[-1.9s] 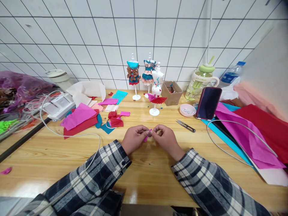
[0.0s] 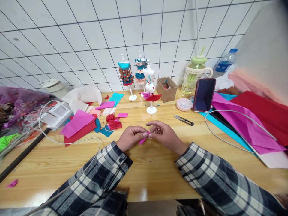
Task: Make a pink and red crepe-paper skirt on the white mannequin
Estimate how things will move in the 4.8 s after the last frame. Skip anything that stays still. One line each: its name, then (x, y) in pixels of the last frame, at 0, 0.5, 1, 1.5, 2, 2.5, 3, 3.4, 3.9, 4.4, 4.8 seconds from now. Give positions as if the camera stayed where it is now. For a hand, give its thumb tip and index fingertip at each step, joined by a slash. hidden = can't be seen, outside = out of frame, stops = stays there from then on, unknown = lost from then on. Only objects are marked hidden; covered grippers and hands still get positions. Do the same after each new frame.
small pleated pink crepe-paper piece: (144, 139) (146, 137) (148, 137) (147, 133) (148, 137) (147, 140) (148, 136) (146, 130) stops
left hand: (149, 134)/(148, 137) (146, 131)/(150, 133) (150, 135)/(149, 136) (150, 132)/(149, 132) (150, 133)/(149, 135) (152, 135)/(150, 138) (151, 132)/(150, 132) (147, 127)/(145, 127) (148, 128)/(149, 126) (149, 129)/(147, 129) (147, 128)/(146, 127)
right hand: (148, 134)/(146, 126) (150, 131)/(148, 131) (150, 135)/(146, 127) (150, 132)/(151, 131) (152, 136)/(150, 133) (149, 138)/(151, 135) (152, 130)/(150, 127) (150, 131)/(152, 131) (150, 133)/(150, 130) (150, 134)/(149, 129) (148, 136)/(148, 128)

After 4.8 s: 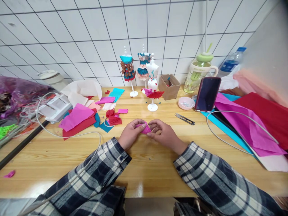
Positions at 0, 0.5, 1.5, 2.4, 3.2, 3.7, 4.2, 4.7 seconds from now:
small pleated pink crepe-paper piece: (146, 129) (141, 128) (144, 128) (145, 130) (147, 132) (144, 130) (150, 134) (150, 133)
left hand: (147, 125)/(146, 124) (142, 122)/(145, 121) (141, 123)/(146, 119) (150, 129)/(149, 128) (153, 136)/(148, 126) (147, 131)/(151, 125) (152, 130)/(150, 129) (151, 128)/(150, 127)
right hand: (148, 133)/(148, 126) (152, 129)/(151, 129) (152, 129)/(151, 129) (152, 130)/(150, 130) (151, 129)/(150, 127) (150, 130)/(151, 118) (152, 128)/(152, 129) (150, 129)/(150, 129)

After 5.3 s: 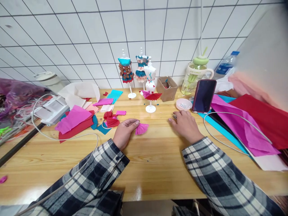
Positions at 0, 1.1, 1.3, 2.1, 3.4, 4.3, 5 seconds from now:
small pleated pink crepe-paper piece: (141, 129) (140, 126) (141, 126) (143, 128) (141, 120) (146, 120) (146, 120)
black thread snips: (175, 116) (152, 122) (148, 126) (149, 126) hidden (163, 130) (163, 130)
left hand: (140, 122)/(139, 121) (137, 121)/(136, 121) (137, 122)/(136, 121) (139, 123)/(138, 121) (145, 121)/(136, 107) (140, 113)/(139, 112) (143, 117)/(142, 118)
right hand: (170, 119)/(173, 115) (152, 125)/(152, 125) (150, 127)/(148, 131) (150, 126)/(149, 129) (140, 119)/(139, 115) (148, 114)/(146, 117) (145, 115)/(144, 116)

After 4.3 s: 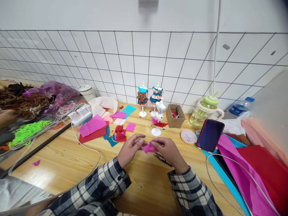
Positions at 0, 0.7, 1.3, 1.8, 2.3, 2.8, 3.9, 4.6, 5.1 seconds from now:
small pleated pink crepe-paper piece: (149, 148) (150, 148) (145, 145) (145, 149) (160, 141) (172, 137) (171, 140) (174, 145) (171, 140)
white mannequin with red and pink skirt: (159, 117) (159, 117) (159, 117) (159, 117) (159, 117) (167, 118) (173, 122) (177, 126) (172, 121)
left hand: (146, 142)/(146, 138) (147, 147)/(147, 144) (143, 139)/(142, 139) (146, 141)/(145, 141) (150, 135)/(148, 127) (165, 134)/(165, 135) (166, 145)/(166, 152) (167, 150)/(161, 161) (165, 145)/(160, 155)
right hand: (152, 143)/(150, 144) (150, 143)/(149, 143) (149, 142)/(150, 143) (148, 144)/(148, 137) (162, 136)/(161, 136) (175, 132)/(174, 131) (178, 134)/(177, 133) (177, 135)/(181, 135) (177, 133)/(174, 132)

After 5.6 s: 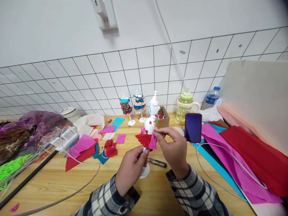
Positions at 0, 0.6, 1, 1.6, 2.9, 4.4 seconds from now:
small pleated pink crepe-paper piece: (153, 142) (155, 143) (151, 145) (146, 138) (142, 134) (144, 131)
white mannequin with red and pink skirt: (150, 125) (150, 126) (150, 126) (143, 123) (138, 126) (143, 123)
left hand: (149, 149)/(146, 162) (151, 152)/(148, 165) (150, 151)/(147, 163) (145, 146)/(143, 158) (138, 138)/(142, 138) (108, 153)/(108, 153)
right hand: (156, 133)/(155, 134) (158, 135)/(154, 135) (154, 136)/(154, 134) (150, 140)/(148, 134) (160, 164)/(160, 154) (163, 161)/(162, 160)

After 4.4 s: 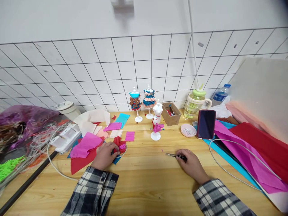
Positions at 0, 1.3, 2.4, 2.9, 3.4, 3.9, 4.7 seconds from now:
black thread snips: (176, 156) (179, 150) (179, 150) (179, 150) (178, 164) (168, 142) (176, 146)
red crepe-paper strip: (118, 146) (165, 156) (152, 166) (159, 154) stops
left hand: (119, 152)/(118, 151) (158, 155)/(154, 154) (136, 143)/(133, 142) (153, 160)/(157, 154) (159, 174)/(156, 151) (156, 164)/(156, 152) (158, 167)/(156, 152)
right hand: (179, 158)/(177, 156) (166, 165)/(162, 154) (162, 161)/(165, 168) (165, 170)/(161, 167) (182, 164)/(180, 162) (172, 145)/(168, 140) (182, 149)/(177, 144)

